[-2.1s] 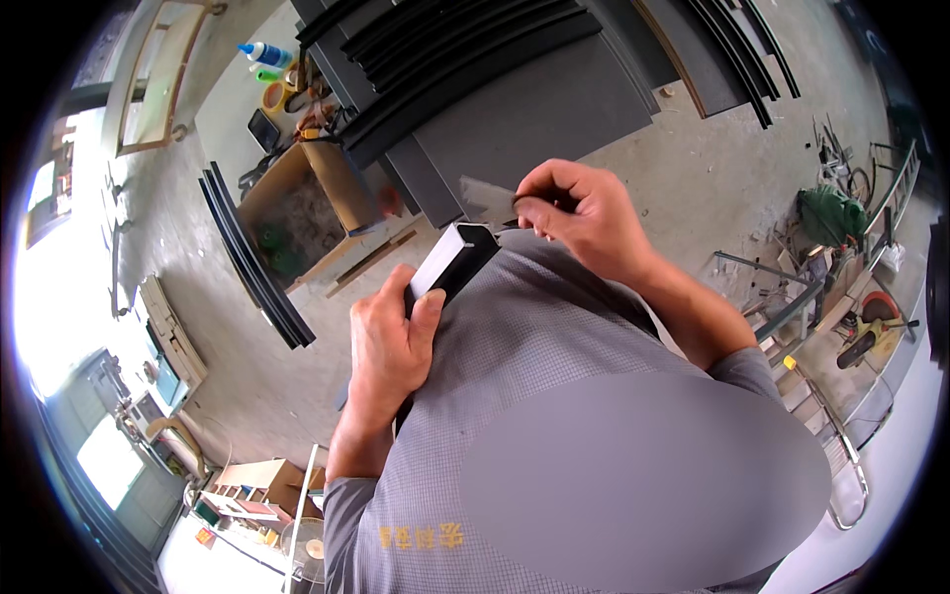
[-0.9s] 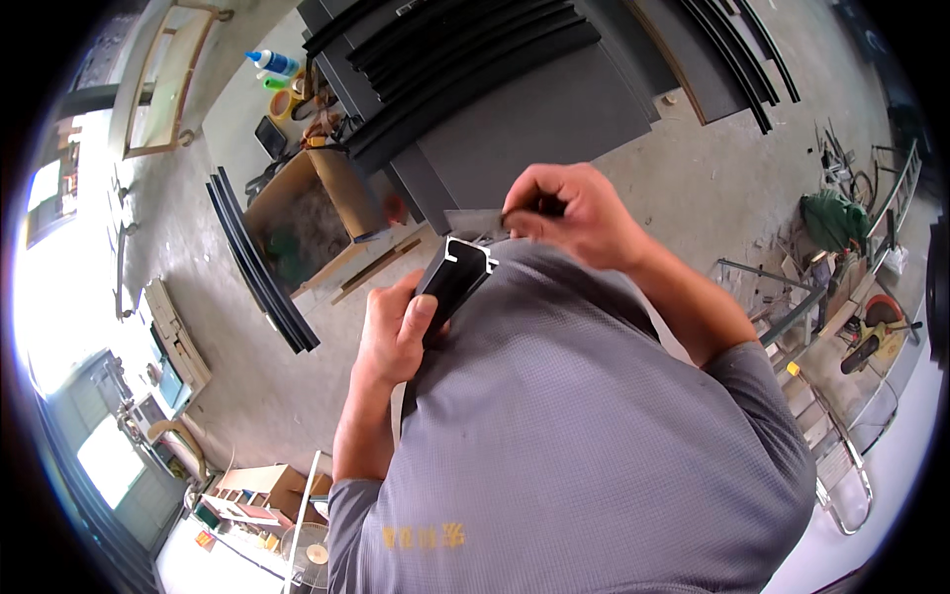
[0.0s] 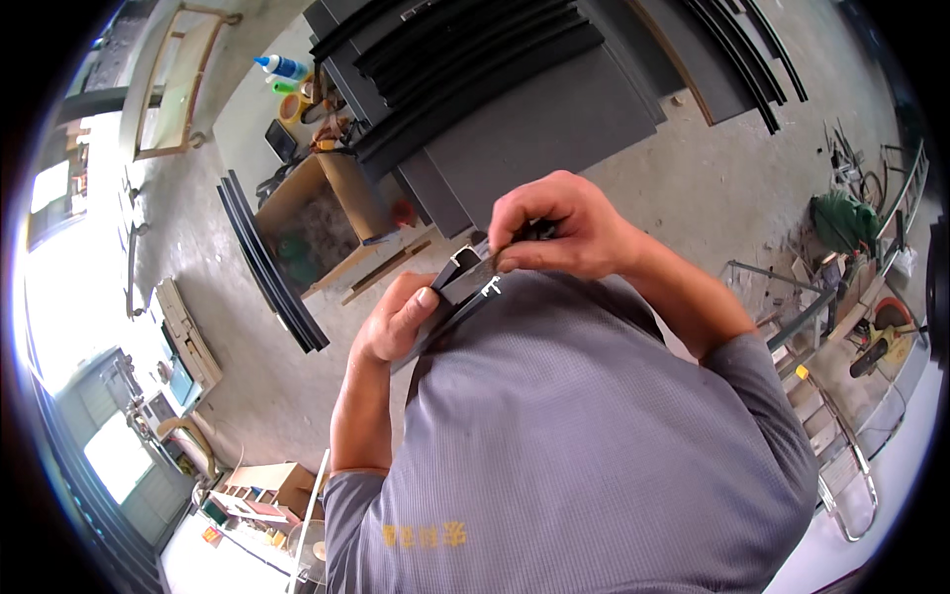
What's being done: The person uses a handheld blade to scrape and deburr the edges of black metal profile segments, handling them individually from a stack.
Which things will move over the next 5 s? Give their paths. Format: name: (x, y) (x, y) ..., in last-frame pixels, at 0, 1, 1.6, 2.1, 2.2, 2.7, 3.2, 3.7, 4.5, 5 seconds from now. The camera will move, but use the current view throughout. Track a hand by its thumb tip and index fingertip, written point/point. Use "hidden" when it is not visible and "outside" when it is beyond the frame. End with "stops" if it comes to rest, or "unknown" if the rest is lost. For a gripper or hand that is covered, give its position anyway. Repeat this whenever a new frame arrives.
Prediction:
flat metal scraper blade: (490, 264) (488, 264) (495, 222) (493, 207) (508, 184) (522, 215) (522, 224) (534, 194) (539, 199) (530, 186)
black metal profile segment: (442, 304) (452, 304) (445, 283) (448, 274) (442, 269) (454, 277) stops
left hand: (428, 290)/(451, 296) (439, 292)/(456, 304) (458, 279)/(439, 280) (455, 278)/(440, 271) (454, 280)/(439, 254) (484, 287)/(456, 228) (487, 293)/(462, 233) (479, 289)/(459, 232) (476, 294)/(459, 238) (477, 298)/(460, 239)
right hand: (497, 262)/(495, 248) (500, 256)/(501, 244) (501, 229)/(508, 217) (498, 210)/(508, 201) (516, 189)/(524, 184) (529, 216)/(531, 217) (527, 225)/(531, 224) (544, 202)/(552, 194) (548, 207)/(554, 200) (523, 218)/(520, 181)

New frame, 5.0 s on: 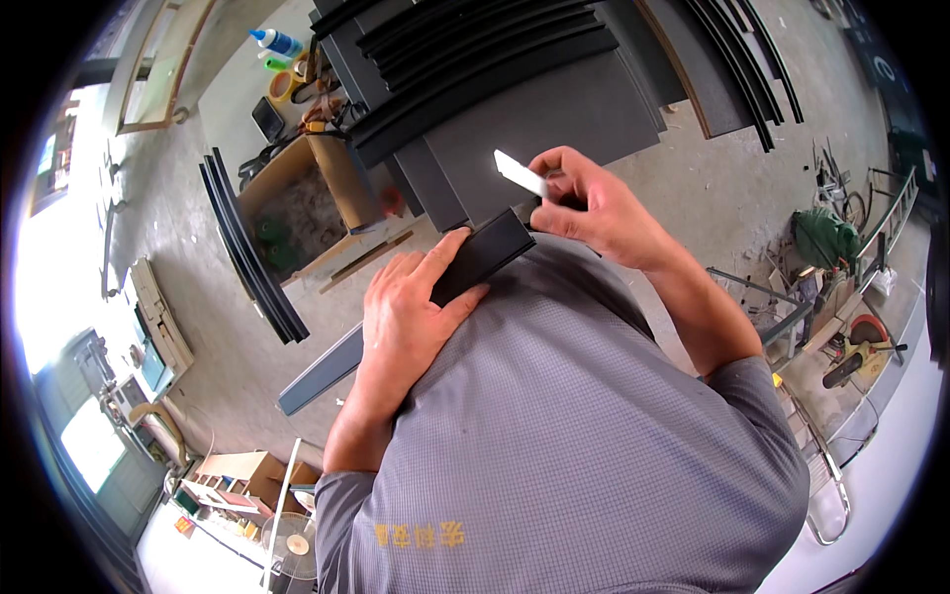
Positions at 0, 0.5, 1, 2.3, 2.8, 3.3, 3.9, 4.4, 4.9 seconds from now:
flat metal scraper blade: (539, 184) (535, 156) (524, 207) (549, 221) (670, 86) (657, 91) (650, 94) (635, 75) (623, 54)
black metal profile segment: (450, 276) (451, 285) (450, 282) (369, 279) (495, 89) (516, 108) (490, 114) (476, 89) (464, 68)
left hand: (474, 293)/(460, 232) (477, 298)/(465, 238) (483, 292)/(461, 233) (470, 249)/(485, 180) (331, 197)/(317, 140) (418, 187)/(402, 161) (407, 207)/(373, 186) (403, 182)/(364, 162) (394, 151)/(360, 134)
right hand: (531, 216)/(528, 177) (513, 191)/(509, 164) (536, 210)/(530, 201) (556, 226)/(549, 218) (670, 75)/(662, 68) (654, 75)/(648, 72) (643, 76)/(638, 71) (626, 57)/(622, 55) (611, 36)/(609, 35)

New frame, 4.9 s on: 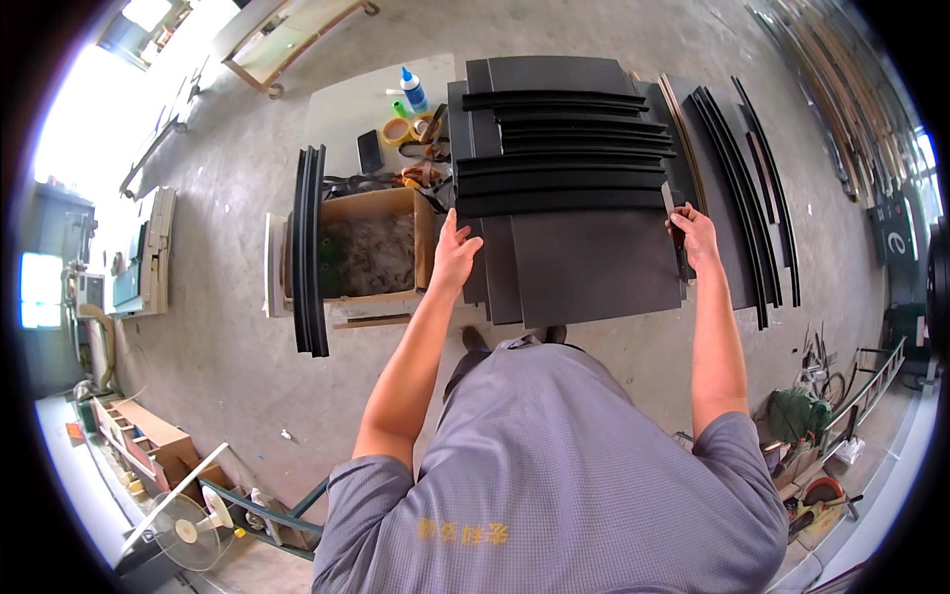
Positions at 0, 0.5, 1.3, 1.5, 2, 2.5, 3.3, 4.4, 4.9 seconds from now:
flat metal scraper blade: (675, 230) (694, 222) (614, 293) (566, 303) (590, 291) (560, 310) (557, 308) (560, 306) (558, 316)
black metal profile segment: (316, 252) (316, 252) (380, 225) (462, 302) (498, 321) (508, 329) (508, 335) (476, 364) (475, 368)
left hand: (477, 240)/(452, 212) (381, 207)/(366, 197) (384, 247)/(381, 221) (439, 330)/(450, 299) (519, 325)/(504, 309) (524, 334)/(506, 319) (524, 341)/(509, 322) (502, 313)/(496, 359) (505, 318)/(502, 362)
right hand: (672, 214)/(670, 212) (694, 205)/(692, 196) (615, 287)/(612, 280) (570, 309)/(569, 302) (594, 305)/(592, 296) (570, 313)/(573, 307) (569, 316)/(572, 309) (568, 313)/(571, 304) (566, 322)/(569, 312)

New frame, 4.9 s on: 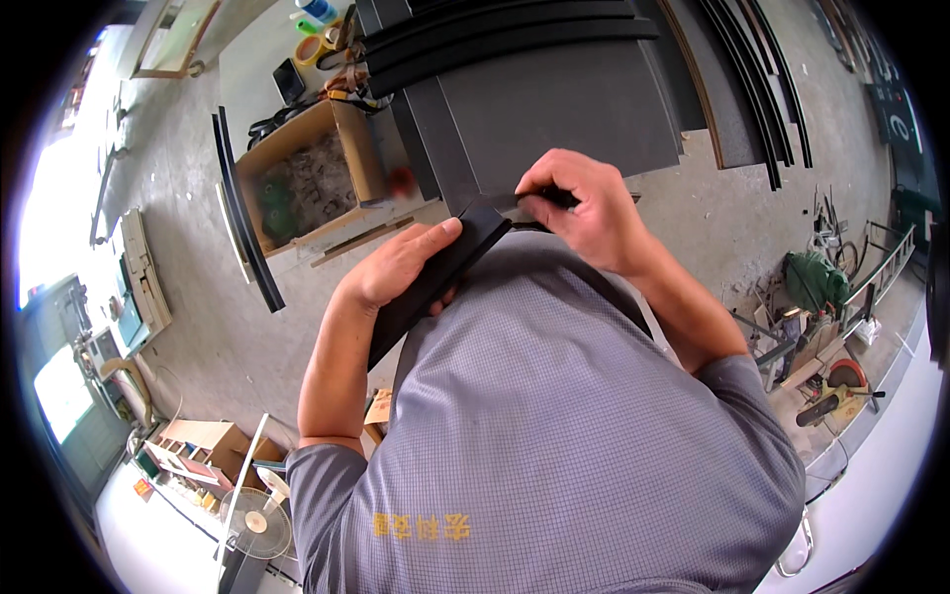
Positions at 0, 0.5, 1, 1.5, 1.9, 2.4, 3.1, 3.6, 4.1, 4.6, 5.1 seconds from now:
flat metal scraper blade: (514, 200) (528, 183) (514, 213) (514, 189) (509, 208) (560, 168) (517, 200) (514, 195) (513, 198) (515, 217) (523, 222)
black metal profile segment: (423, 291) (426, 288) (428, 290) (427, 290) (427, 292) (449, 235) (467, 243) (466, 242) (467, 250) (467, 255) (469, 260)
left hand: (452, 216)/(463, 269) (456, 217)/(464, 267) (459, 218)/(465, 271) (456, 218)/(462, 269) (451, 222)/(462, 272) (456, 238)/(455, 239) (485, 246)/(480, 256) (474, 239)/(485, 263) (482, 259)/(482, 265) (489, 270)/(481, 259) (498, 273)/(468, 240)
right hand: (527, 205)/(527, 192) (538, 186)/(537, 174) (521, 217)/(520, 208) (507, 198)/(500, 192) (533, 205)/(521, 203) (570, 189)/(563, 172) (535, 205)/(530, 189) (530, 193)/(527, 180) (532, 211)/(522, 195) (535, 221)/(526, 208) (539, 234)/(532, 215)

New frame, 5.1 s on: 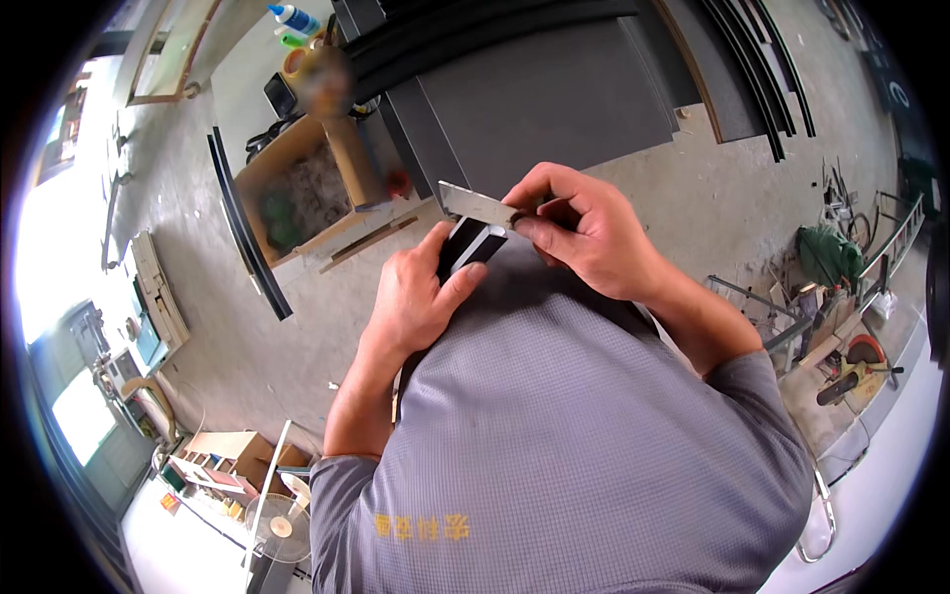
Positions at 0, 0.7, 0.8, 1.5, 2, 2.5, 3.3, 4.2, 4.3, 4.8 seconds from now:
flat metal scraper blade: (505, 215) (506, 204) (505, 213) (501, 202) (507, 209) (508, 202) (530, 224) (529, 185) (516, 199) (485, 210)
left hand: (484, 269)/(457, 238) (489, 269)/(463, 239) (489, 269)/(465, 239) (484, 268)/(465, 246) (488, 268)/(460, 243) (491, 273)/(459, 243) (492, 263)/(453, 231) (471, 243)/(469, 253) (459, 233)/(472, 256) (457, 234)/(471, 264)
right hand: (521, 226)/(513, 208) (528, 201)/(520, 196) (525, 210)/(517, 202) (523, 202)/(517, 194) (527, 209)/(518, 195) (527, 202)/(516, 195) (554, 224)/(548, 219) (539, 192)/(537, 180) (532, 200)/(527, 187) (511, 196)/(505, 181)

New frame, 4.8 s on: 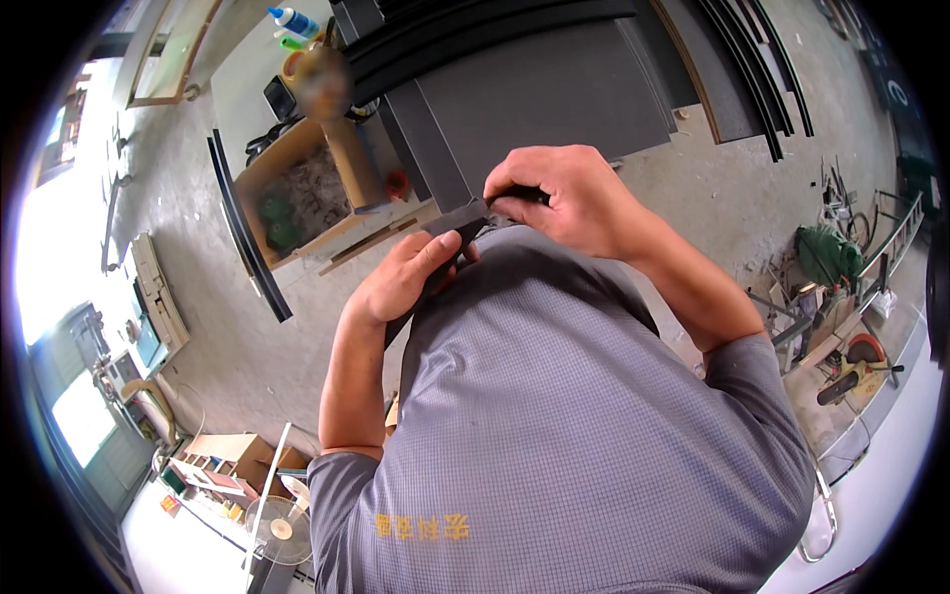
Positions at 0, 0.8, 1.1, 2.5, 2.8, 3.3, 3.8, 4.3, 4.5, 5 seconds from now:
flat metal scraper blade: (482, 209) (463, 214) (516, 171) (634, 151) (619, 161) (649, 160) (542, 181) (546, 179) (543, 180) (541, 190)
black metal profile segment: (442, 270) (413, 293) (306, 278) (463, 153) (471, 141) (463, 177) (452, 241) (455, 251) stops
left hand: (455, 233)/(469, 264) (438, 252)/(469, 273) (305, 281)/(349, 253) (328, 209)/(366, 175) (440, 157)/(435, 165) (496, 189)/(487, 132) (457, 224)/(451, 224) (460, 233)/(454, 232) (461, 232)/(453, 230) (467, 238)/(462, 226)
right hand: (509, 195)/(502, 180) (483, 211)/(479, 201) (526, 173)/(531, 170) (629, 147)/(627, 136) (617, 170)/(615, 160) (644, 159)/(647, 143) (551, 183)/(551, 174) (552, 182)/(556, 177) (551, 185)/(552, 179) (547, 190)/(547, 178)

